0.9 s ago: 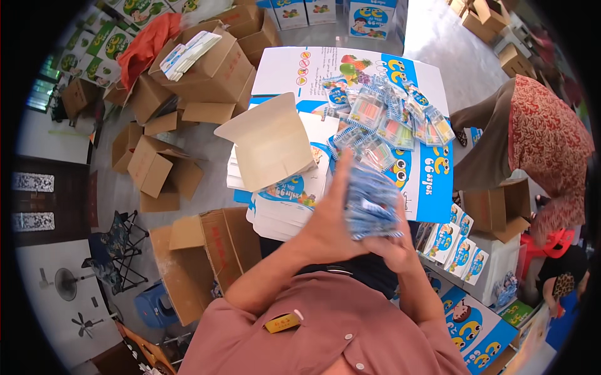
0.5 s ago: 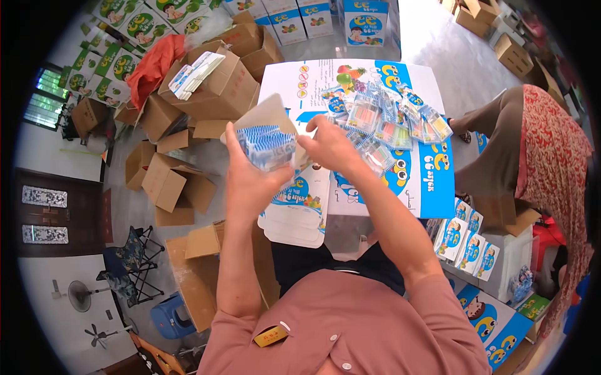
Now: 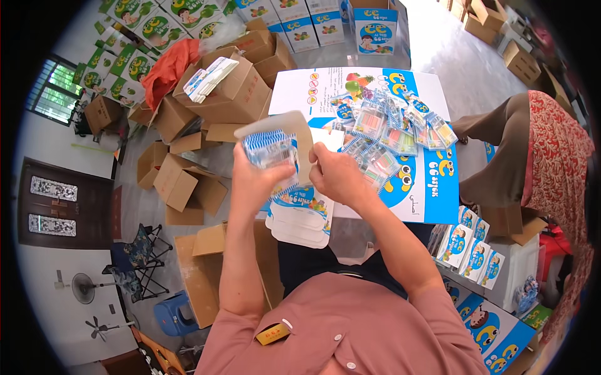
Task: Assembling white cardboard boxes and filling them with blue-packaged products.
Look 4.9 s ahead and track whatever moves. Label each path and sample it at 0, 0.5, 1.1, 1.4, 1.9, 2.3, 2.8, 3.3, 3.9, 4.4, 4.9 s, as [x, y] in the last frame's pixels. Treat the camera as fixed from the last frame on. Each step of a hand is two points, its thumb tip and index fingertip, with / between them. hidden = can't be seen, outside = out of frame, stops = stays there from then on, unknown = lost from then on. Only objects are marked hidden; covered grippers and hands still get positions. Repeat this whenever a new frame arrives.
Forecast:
stack of blue-striped candy packets: [270, 154] [289, 152] [294, 152] [288, 159] stops
small bunch of blue-striped candy packets: [379, 166] [379, 166] [379, 166] [379, 166] [376, 176] [380, 183] [375, 199] [368, 188] [364, 187] [374, 190] [359, 185]
clear blue-edged candy packet: [400, 140] [400, 140] [400, 140] [400, 140] [400, 140] [400, 140] [400, 140] [397, 140] [394, 139] [369, 174] hidden
left hand: [290, 170]/[256, 138] [295, 169]/[274, 147] [303, 166]/[299, 160] [294, 166]/[291, 161] [374, 204]/[358, 193] [382, 201]/[370, 182] [382, 208]/[379, 196] [377, 197]/[377, 187] [373, 197]/[373, 187] [380, 195]/[377, 182] [369, 196]/[366, 181]
right hand: [317, 167]/[318, 159] [305, 180]/[308, 176] [309, 180]/[315, 176] [332, 176]/[340, 162] [378, 185]/[393, 173] [389, 195]/[392, 192] [405, 174]/[409, 159] [400, 134]/[402, 119] [399, 124]/[400, 118] [388, 163]/[382, 166] [369, 134]/[381, 135]

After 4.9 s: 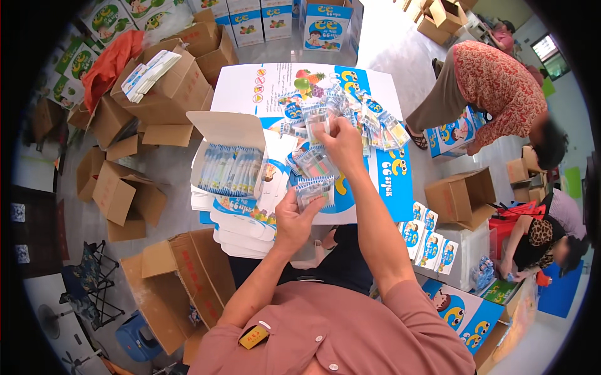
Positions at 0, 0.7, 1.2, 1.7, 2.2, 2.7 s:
small bunch of blue-striped candy packets: [315, 192] [348, 210] [347, 229] [336, 212] [339, 196] [345, 210]
clear blue-edged candy packet: [315, 163] [319, 166] [306, 157] [337, 158] hidden hidden
left hand: [322, 201]/[318, 185] [336, 219]/[341, 194] [337, 237]/[341, 219] [338, 218]/[332, 203] [346, 211]/[328, 183] [342, 214]/[335, 193]
right hand: [318, 134]/[330, 135] [327, 172]/[337, 167] [317, 161]/[311, 149] [343, 177]/[339, 159] [347, 202]/[337, 185] [394, 125]/[404, 112]

